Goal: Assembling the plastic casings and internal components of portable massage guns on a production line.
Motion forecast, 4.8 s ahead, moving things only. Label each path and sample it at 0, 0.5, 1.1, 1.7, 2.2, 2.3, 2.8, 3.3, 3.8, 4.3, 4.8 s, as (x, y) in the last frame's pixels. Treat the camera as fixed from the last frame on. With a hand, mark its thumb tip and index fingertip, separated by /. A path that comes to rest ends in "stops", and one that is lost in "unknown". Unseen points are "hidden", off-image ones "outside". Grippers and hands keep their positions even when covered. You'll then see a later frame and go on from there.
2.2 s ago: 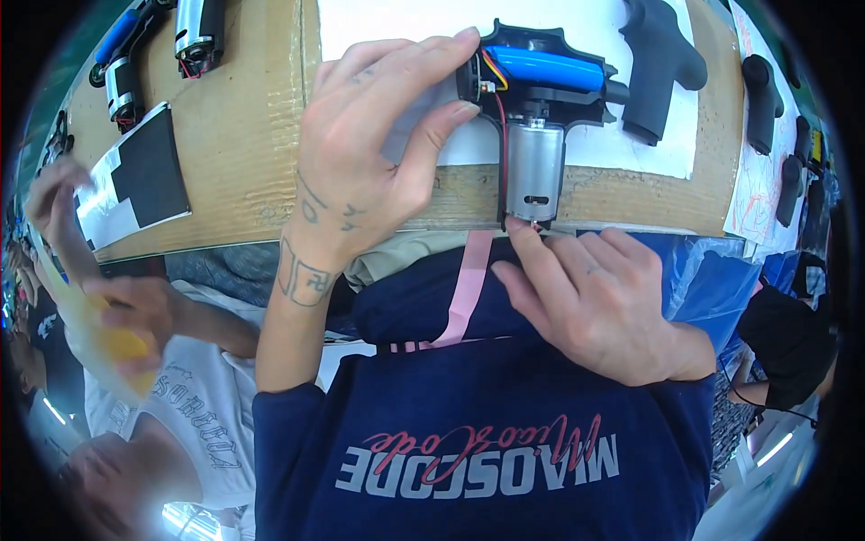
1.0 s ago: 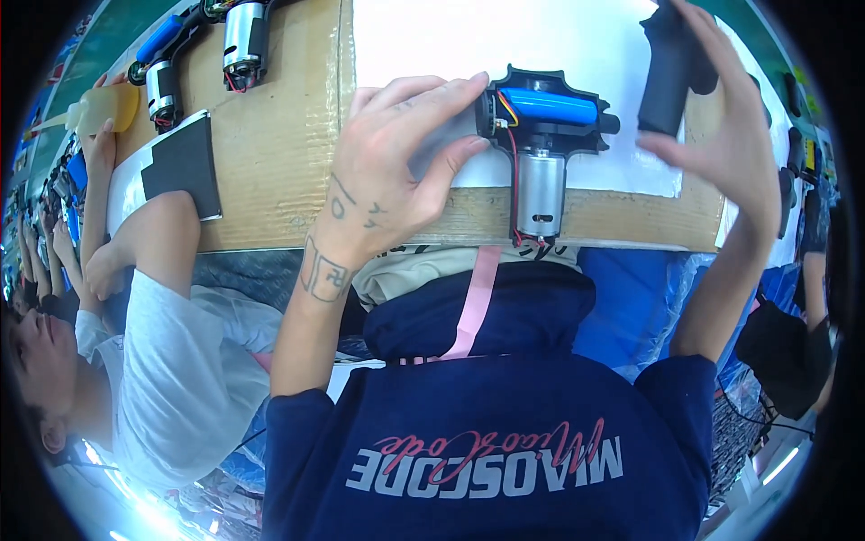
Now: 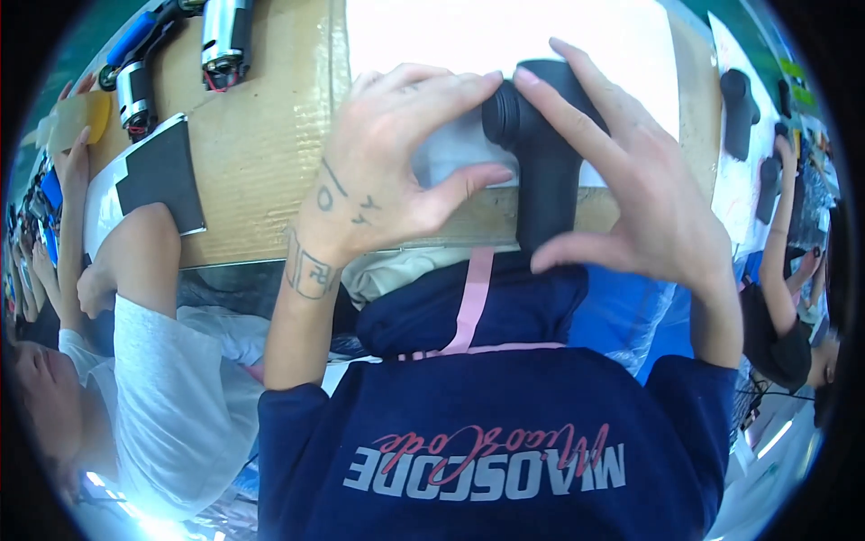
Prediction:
massage gun body with motor and blue battery: (546, 151) (546, 151) (546, 151) (549, 140) (508, 176) (514, 183) (486, 158) (528, 166) (550, 131) stops
black plastic casing half: (550, 146) (517, 167) (517, 167) (548, 134) (540, 157) (548, 162) (511, 137) (537, 144) (563, 152) (554, 153) (552, 152)
left hand: (471, 148)/(505, 82) (487, 152)/(501, 91) (429, 108)/(487, 75) (477, 140)/(514, 68) (460, 222)/(447, 103) (460, 226)/(443, 106) (449, 155)/(421, 62) (442, 166)/(429, 96) (451, 154)/(442, 78) (442, 165)/(439, 84) (432, 136)/(436, 83)
right hand: (558, 234)/(525, 92) (513, 79)/(500, 126) (489, 259)/(534, 263) (530, 215)/(576, 156) (538, 241)/(545, 136) (534, 234)/(551, 134) (516, 214)/(524, 151) (623, 148)/(564, 134) (582, 161)/(562, 109) (559, 185)/(553, 118) (549, 189)/(558, 113)

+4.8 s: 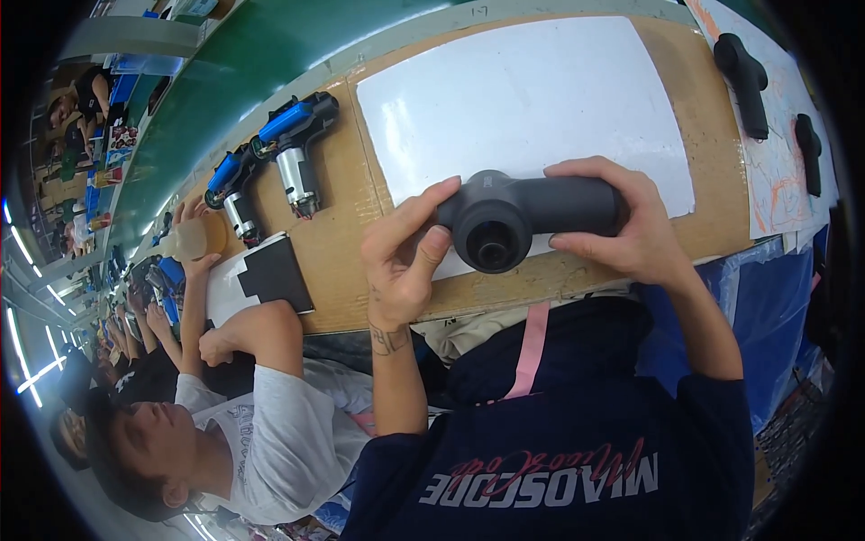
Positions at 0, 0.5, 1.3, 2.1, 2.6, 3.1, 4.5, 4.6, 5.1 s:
massage gun body with motor and blue battery: (524, 206) (495, 222) (752, 152) (747, 211) stops
black plastic casing half: (527, 225) (500, 243) (752, 149) (747, 211) stops
massage gun body with motor and blue battery: (293, 145) (293, 145) (293, 145) (322, 162) (503, 222) (510, 221) (524, 228) stops
black plastic casing half: hidden hidden hidden hidden hidden (806, 301) (629, 177) stops
left hand: (451, 231)/(447, 188) (484, 287)/(452, 179) (296, 237)/(264, 220) (315, 218)/(297, 190) (496, 288)/(480, 242) (460, 241)/(447, 186) (467, 236)/(464, 191) (470, 238)/(466, 191) (476, 238)/(474, 188)
right hand: (557, 247)/(549, 178) (547, 258)/(535, 192) (763, 185)/(735, 179) (702, 346)/(711, 342) (731, 324)/(717, 310) (818, 306)/(802, 261) (531, 230)/(496, 208) (532, 229)/(494, 203) (538, 232)/(490, 193)

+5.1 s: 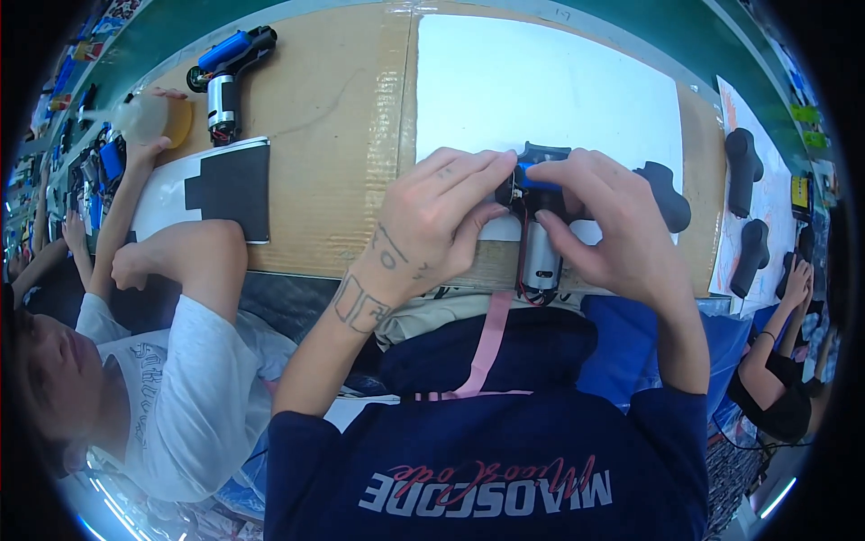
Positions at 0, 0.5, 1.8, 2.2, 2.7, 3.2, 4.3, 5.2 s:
massage gun body with motor and blue battery: (542, 206) (542, 206) (542, 206) (542, 206) (542, 206) (542, 206) (542, 206) (599, 169)
black plastic casing half: (664, 197) (655, 227) (554, 200) (557, 205) (563, 200) (563, 200) (563, 200) (621, 158)
left hand: (485, 207)/(511, 155) (516, 210)/(533, 158) (502, 209)/(511, 163) (508, 212)/(518, 161) (487, 187)/(517, 160) (453, 154)/(491, 138) (452, 139)/(487, 127) (555, 178)/(578, 93)
right hand: (555, 218)/(531, 165) (652, 273)/(660, 172) (563, 311)/(535, 171) (555, 299)/(536, 163) (747, 238)/(724, 244) (739, 114)/(721, 173) (514, 298)/(545, 301) (639, 207)/(610, 139)

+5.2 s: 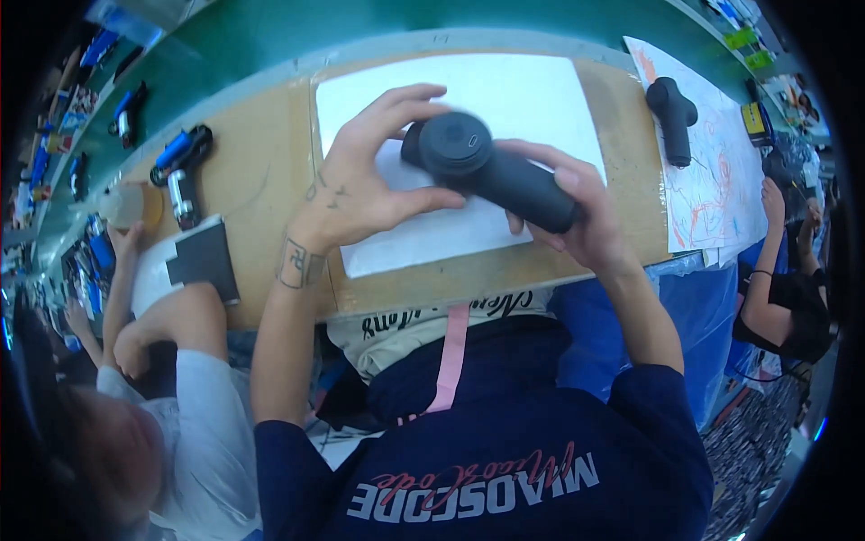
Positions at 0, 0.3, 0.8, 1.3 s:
massage gun body with motor and blue battery: (484, 176) (478, 192) (447, 204) (466, 180)
black plastic casing half: (491, 161) (487, 173) (457, 186) (473, 167)
left hand: (454, 196)/(452, 113) (433, 228)/(437, 143) (441, 249)/(449, 159) (484, 225)/(467, 117)
right hand: (537, 198)/(507, 142) (508, 218)/(483, 151) (470, 253)/(465, 174) (489, 220)/(494, 176)

